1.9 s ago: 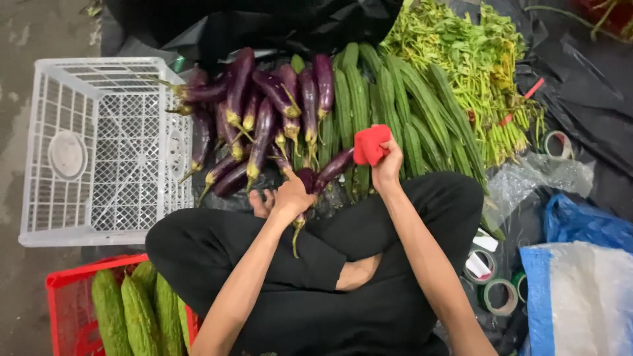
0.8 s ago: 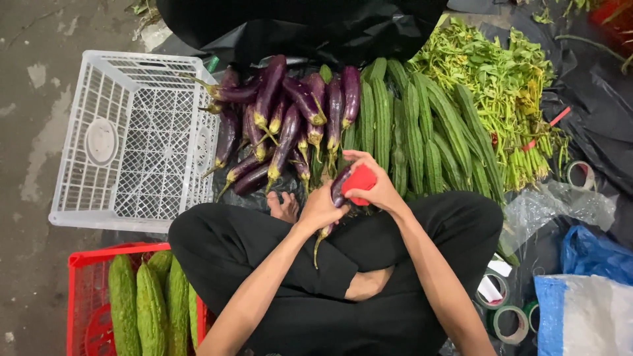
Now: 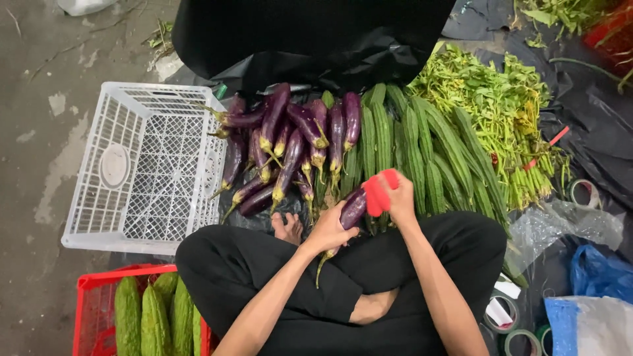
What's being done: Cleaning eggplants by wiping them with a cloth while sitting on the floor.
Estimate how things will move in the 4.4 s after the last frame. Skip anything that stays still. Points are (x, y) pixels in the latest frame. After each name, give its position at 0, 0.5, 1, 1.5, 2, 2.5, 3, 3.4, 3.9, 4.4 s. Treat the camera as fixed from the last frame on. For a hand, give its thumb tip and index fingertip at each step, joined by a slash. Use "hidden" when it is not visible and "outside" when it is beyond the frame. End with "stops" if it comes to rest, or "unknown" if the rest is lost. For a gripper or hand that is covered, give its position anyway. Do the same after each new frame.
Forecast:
red cloth: (379, 192) (370, 180) (375, 189) (366, 201) (387, 180) (364, 189) (369, 189) (366, 194) (371, 190) (379, 184)
purple eggplant: (349, 215) (341, 207) (344, 222) (340, 231) (351, 211) (342, 215) stops
left hand: (358, 233)/(355, 213) (350, 221)/(346, 213) (354, 235)/(352, 231) (347, 247)/(345, 241) (362, 223)/(355, 216) (349, 231)/(343, 223) (351, 229)/(343, 231) (335, 192)/(343, 222) (320, 193)/(344, 208) (314, 193)/(349, 212)
right hand: (371, 172)/(372, 180) (357, 186)/(372, 177) (355, 209)/(360, 189) (351, 208)/(355, 201) (393, 173)/(400, 166) (348, 215)/(350, 188) (349, 206)/(356, 192) (347, 197)/(360, 185) (353, 183)/(365, 181) (374, 171)/(374, 180)

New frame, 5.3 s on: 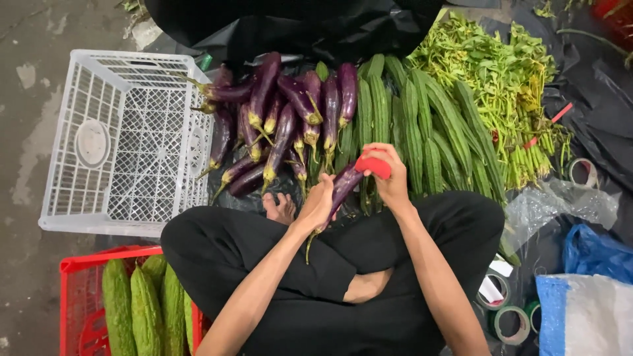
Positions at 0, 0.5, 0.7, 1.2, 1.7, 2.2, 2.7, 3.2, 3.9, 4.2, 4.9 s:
red cloth: (374, 167) (361, 167) (366, 167) (368, 162) (353, 170) (357, 175) (364, 167) (357, 173) (357, 157) (364, 159) (353, 172)
purple eggplant: (338, 192) (334, 189) (334, 189) (334, 187) (330, 186) (330, 190) (333, 191) (328, 197) (331, 194) (332, 196) (324, 200)
left hand: (318, 171)/(337, 182) (325, 167)/(339, 192) (338, 172)/(339, 190) (314, 161)/(340, 191) (311, 164)/(332, 192) (311, 162)/(335, 196) (326, 168)/(337, 200) (329, 166)/(339, 173) (320, 159)/(335, 182) (324, 160)/(338, 186) (311, 165)/(334, 197)
right hand: (356, 169)/(360, 157) (349, 173)/(350, 160) (357, 173)/(358, 157) (363, 162)/(359, 153) (351, 171)/(342, 165) (345, 178)/(344, 166) (358, 166)/(355, 152) (345, 175)/(350, 155) (348, 163)/(351, 142) (369, 152)/(354, 143) (339, 180)/(338, 162)

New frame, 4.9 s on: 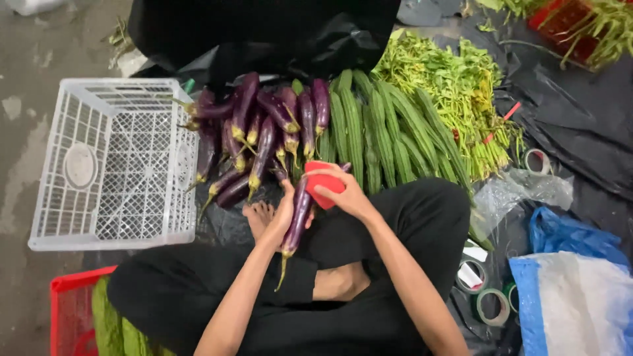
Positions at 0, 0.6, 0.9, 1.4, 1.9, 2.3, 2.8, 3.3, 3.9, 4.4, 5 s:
red cloth: (323, 184) (328, 187) (336, 182) (360, 171) (330, 192) (344, 179) (332, 193) (342, 196) (361, 184) (336, 199) (360, 184)
purple eggplant: (299, 213) (303, 217) (303, 212) (308, 207) (302, 189) (310, 196) (309, 208) (316, 210) (327, 197) (317, 213) (329, 205)
left hand: (285, 180)/(309, 209) (290, 182)/(317, 214) (298, 173)/(318, 202) (310, 191)/(320, 198) (299, 188)/(298, 173) (319, 215)/(311, 178) (314, 222)/(320, 181) (321, 228)/(328, 191) (333, 214)/(330, 178) (320, 232)/(321, 194) (335, 224)/(322, 208)
right hand: (311, 192)/(309, 176) (314, 186)/(314, 168) (322, 173)/(325, 163) (374, 164)/(368, 155) (322, 195)/(330, 176) (343, 174)/(345, 162) (311, 205)/(317, 190) (329, 186)/(333, 184) (381, 158)/(362, 161) (314, 202)/(322, 185) (361, 164)/(359, 163)

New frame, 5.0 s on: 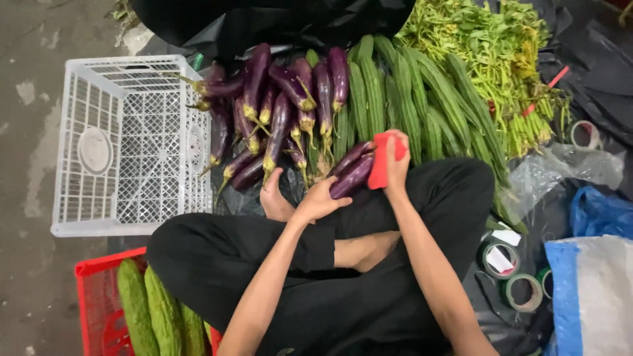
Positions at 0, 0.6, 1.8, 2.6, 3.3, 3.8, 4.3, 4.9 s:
red cloth: (384, 159) (381, 154) (356, 173) (357, 171) (352, 170) (369, 155) (360, 155) (355, 159)
purple eggplant: (348, 181) (345, 176) (334, 187) (334, 187) (333, 180) (337, 164) (329, 164) (327, 168)
left hand: (354, 201)/(340, 183) (339, 202)/(334, 176) (184, 130)/(177, 137) (354, 196)/(330, 166) (331, 195)/(323, 182) (326, 189)/(319, 177) (324, 187)/(314, 181) (321, 189)/(310, 184)
right hand: (386, 137)/(383, 135) (387, 141)/(377, 133) (357, 145)/(353, 160) (355, 146)/(355, 158) (343, 154)/(357, 138) (369, 152)/(380, 146) (368, 152)/(382, 133) (351, 160)/(366, 131)

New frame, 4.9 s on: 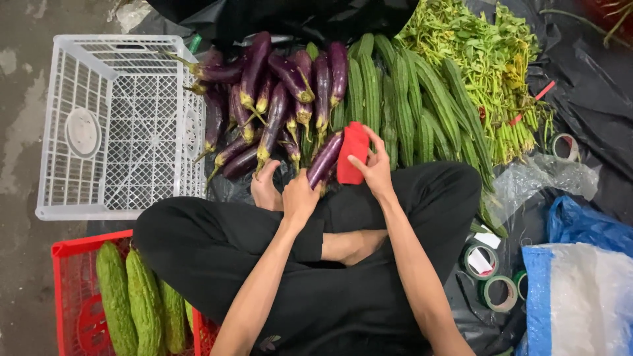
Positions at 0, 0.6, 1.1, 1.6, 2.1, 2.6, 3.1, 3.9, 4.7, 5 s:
red cloth: (352, 153) (355, 151) (376, 151) (378, 143) (337, 155) (342, 160) (367, 145) (364, 150) (350, 165) (359, 154)
purple eggplant: (323, 162) (324, 164) (336, 166) (333, 163) (324, 169) (323, 170) (336, 168) (332, 172) (326, 174) (332, 171)
left hand: (318, 183)/(306, 178) (319, 185)/(306, 178) (326, 190)/(324, 179) (327, 190)/(321, 181) (324, 186)/(318, 179) (325, 187)/(318, 181) (333, 190)/(326, 182) (329, 194)/(322, 183) (332, 188)/(324, 184) (333, 193)/(324, 189)
right hand: (348, 154)/(363, 126) (352, 149)/(359, 143) (371, 160)/(396, 126) (379, 141)/(389, 128) (345, 161)/(326, 149) (352, 163)/(330, 152) (386, 150)/(371, 124) (376, 164)/(365, 142) (365, 170)/(339, 160) (369, 162)/(357, 141)

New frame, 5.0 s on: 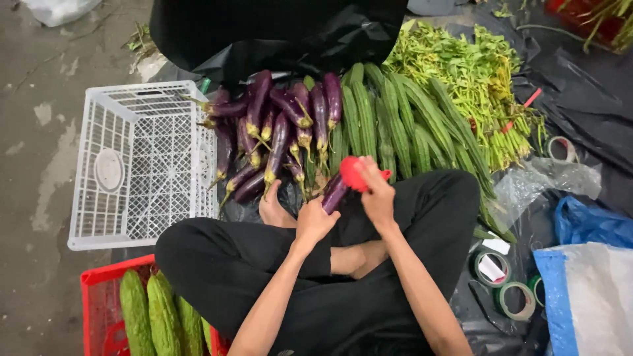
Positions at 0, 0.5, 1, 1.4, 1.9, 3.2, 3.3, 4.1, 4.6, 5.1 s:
red cloth: (357, 174) (356, 173) (352, 175) (338, 195) (340, 191) (349, 180) (357, 187) (360, 198) (353, 196) (348, 196)
purple eggplant: (334, 193) (333, 193) (331, 192) (328, 181) (327, 185) (336, 190) (339, 192) (345, 206) (345, 189) (340, 191)
left hand: (337, 213)/(329, 210) (335, 213)/(330, 210) (332, 212)/(325, 206) (325, 208)/(321, 209) (331, 210)/(325, 211) (342, 211)/(336, 214) (345, 213)/(338, 215) (349, 222)/(342, 201) (352, 214)/(350, 203) (361, 209)/(342, 206)
right hand: (367, 181)/(353, 162) (364, 180)/(356, 165) (361, 184)/(353, 167) (347, 202)/(330, 191) (349, 198)/(329, 187) (358, 180)/(348, 173) (392, 168)/(356, 178) (368, 174)/(362, 171) (343, 197)/(360, 153) (338, 194)/(346, 160)

